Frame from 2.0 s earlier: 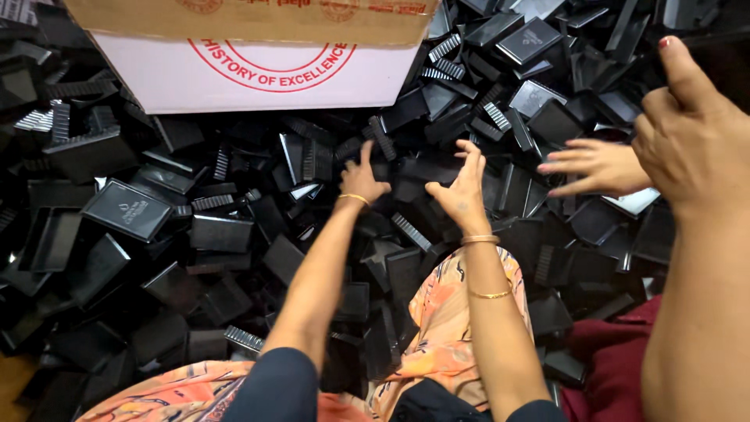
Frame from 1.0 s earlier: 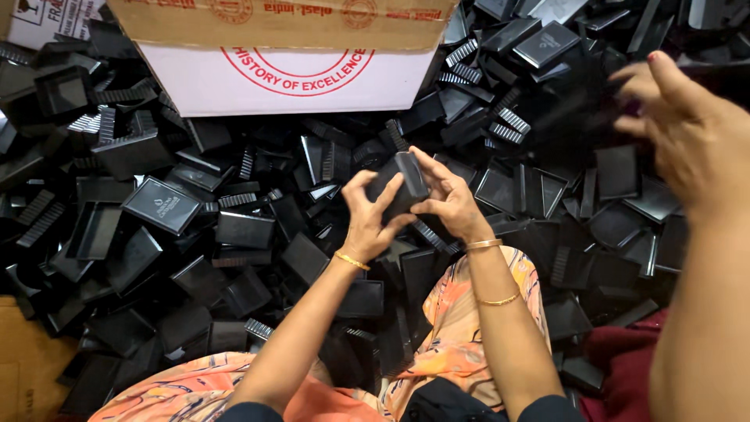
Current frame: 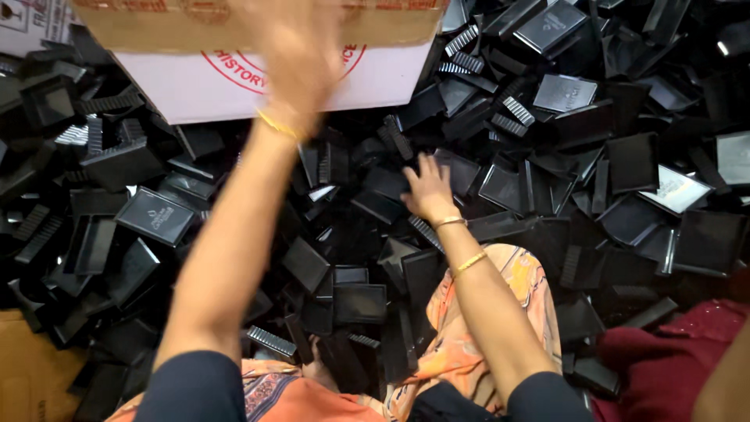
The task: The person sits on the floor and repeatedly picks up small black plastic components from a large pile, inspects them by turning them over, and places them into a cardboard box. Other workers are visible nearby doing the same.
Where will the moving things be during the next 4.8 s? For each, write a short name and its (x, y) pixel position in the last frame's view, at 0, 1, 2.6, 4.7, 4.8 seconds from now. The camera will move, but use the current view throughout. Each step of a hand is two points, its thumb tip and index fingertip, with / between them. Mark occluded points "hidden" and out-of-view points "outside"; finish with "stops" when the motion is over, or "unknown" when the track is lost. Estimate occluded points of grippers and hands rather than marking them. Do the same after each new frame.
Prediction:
right hand: (402, 193)/(408, 160) (444, 190)/(470, 130) (397, 251)/(385, 224) (411, 217)/(400, 209) (411, 218)/(402, 212)

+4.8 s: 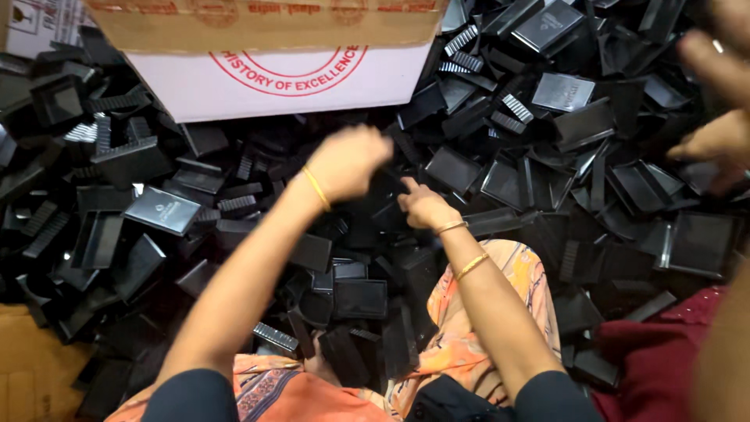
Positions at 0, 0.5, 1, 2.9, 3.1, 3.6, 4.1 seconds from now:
black plastic case tray: hidden hidden hidden (393, 191) (395, 201) (507, 141) (423, 165)
black plastic case lid: (452, 169) (452, 169) (452, 169) (452, 169) (452, 169) (434, 169) (401, 166)
left hand: (360, 170)/(367, 160) (345, 191)/(336, 181) (334, 170)/(312, 159) (300, 11)/(288, 0) (367, 186)/(369, 165) (472, 180)/(492, 168) (405, 194)/(395, 159)
right hand: (412, 216)/(403, 210) (406, 221)/(406, 188) (404, 207)/(409, 166) (393, 247)/(380, 228) (405, 230)/(398, 201) (494, 157)/(553, 129) (422, 197)/(433, 130)

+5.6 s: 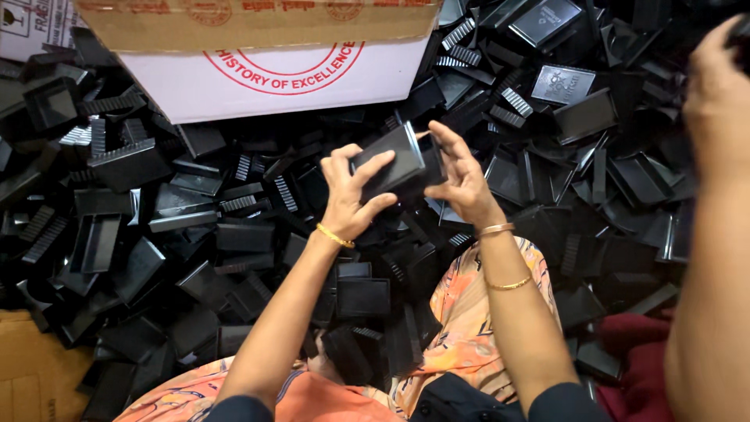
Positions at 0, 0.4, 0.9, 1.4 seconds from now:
black plastic case tray: (424, 162) (417, 171) (407, 169) (406, 173)
black plastic case lid: (388, 159) (404, 168) (395, 165) (396, 170)
left hand: (398, 201)/(392, 158) (412, 208)/(408, 165) (400, 206)/(396, 162) (403, 211)/(399, 162)

